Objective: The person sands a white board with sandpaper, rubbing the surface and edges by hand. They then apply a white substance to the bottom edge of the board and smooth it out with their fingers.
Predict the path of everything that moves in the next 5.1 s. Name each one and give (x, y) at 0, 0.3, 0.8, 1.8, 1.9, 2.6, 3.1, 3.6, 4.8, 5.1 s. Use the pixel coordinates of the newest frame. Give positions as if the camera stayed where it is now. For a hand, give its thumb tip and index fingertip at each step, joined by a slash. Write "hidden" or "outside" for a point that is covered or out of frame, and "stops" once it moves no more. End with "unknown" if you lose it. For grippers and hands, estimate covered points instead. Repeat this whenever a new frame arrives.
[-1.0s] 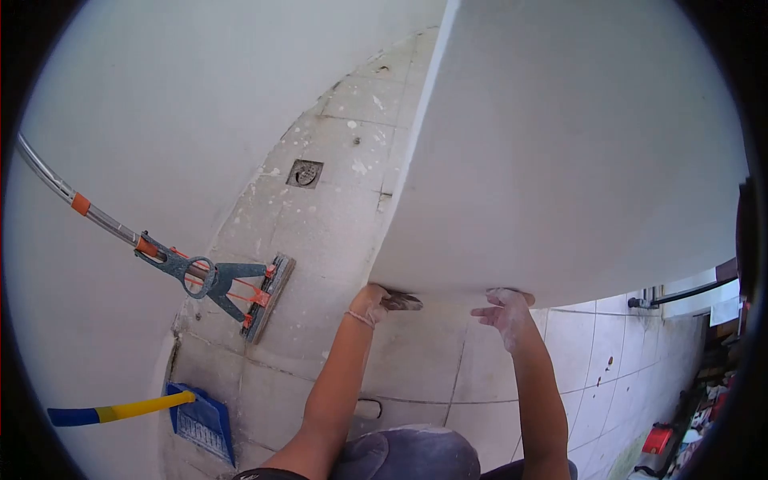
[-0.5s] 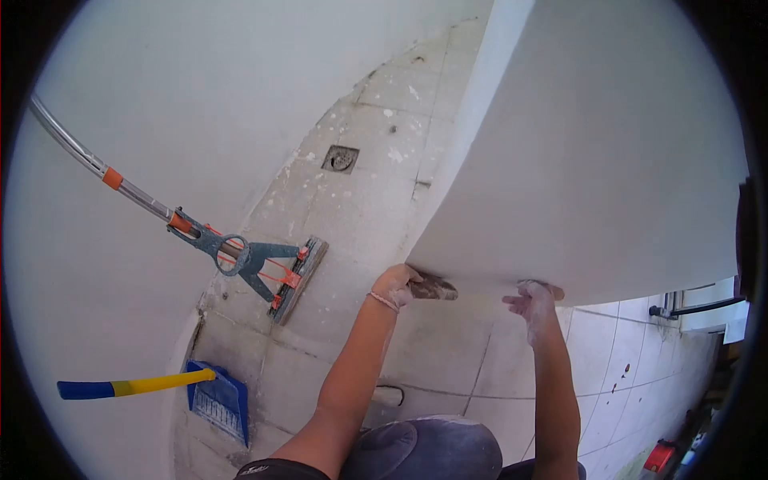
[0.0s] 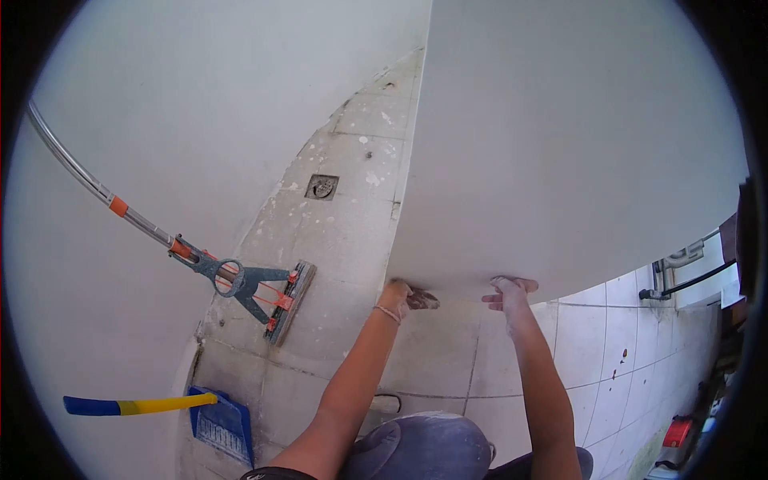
dark sandpaper piece: (421, 299) (420, 298) (418, 296) (417, 297) (420, 297) (416, 289) (420, 292) (419, 286) (402, 282) (398, 286)
left hand: (415, 292)/(420, 279) (412, 291)/(417, 275) (409, 291)/(415, 276) (409, 288)/(411, 271) (412, 286)/(414, 269) (408, 279)/(410, 265) (418, 282)/(411, 268) (425, 282)/(411, 264) (420, 282)/(405, 271) (415, 296)/(379, 283)
right hand: (493, 279)/(496, 279) (491, 278)/(495, 278) (489, 282)/(496, 281) (497, 281)/(497, 284) (499, 282)/(499, 285) (514, 284)/(512, 288) stops

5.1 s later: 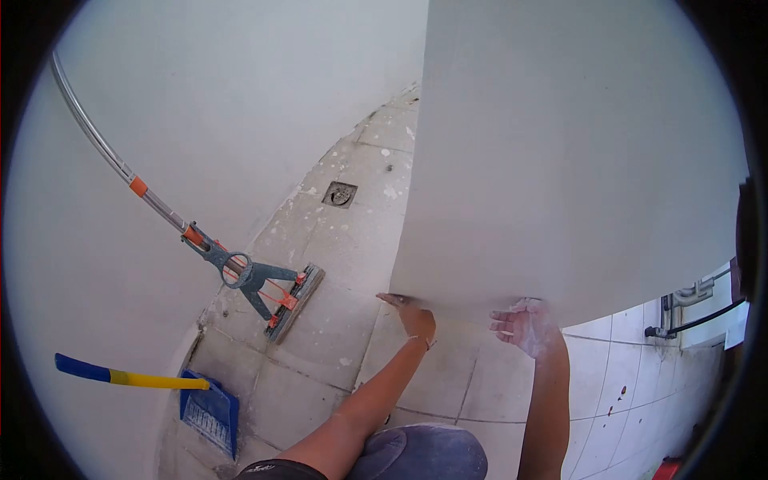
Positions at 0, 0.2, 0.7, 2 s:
left hand: (418, 310)/(383, 294) (415, 313)/(385, 292) (429, 322)/(410, 303) (405, 306)/(396, 297)

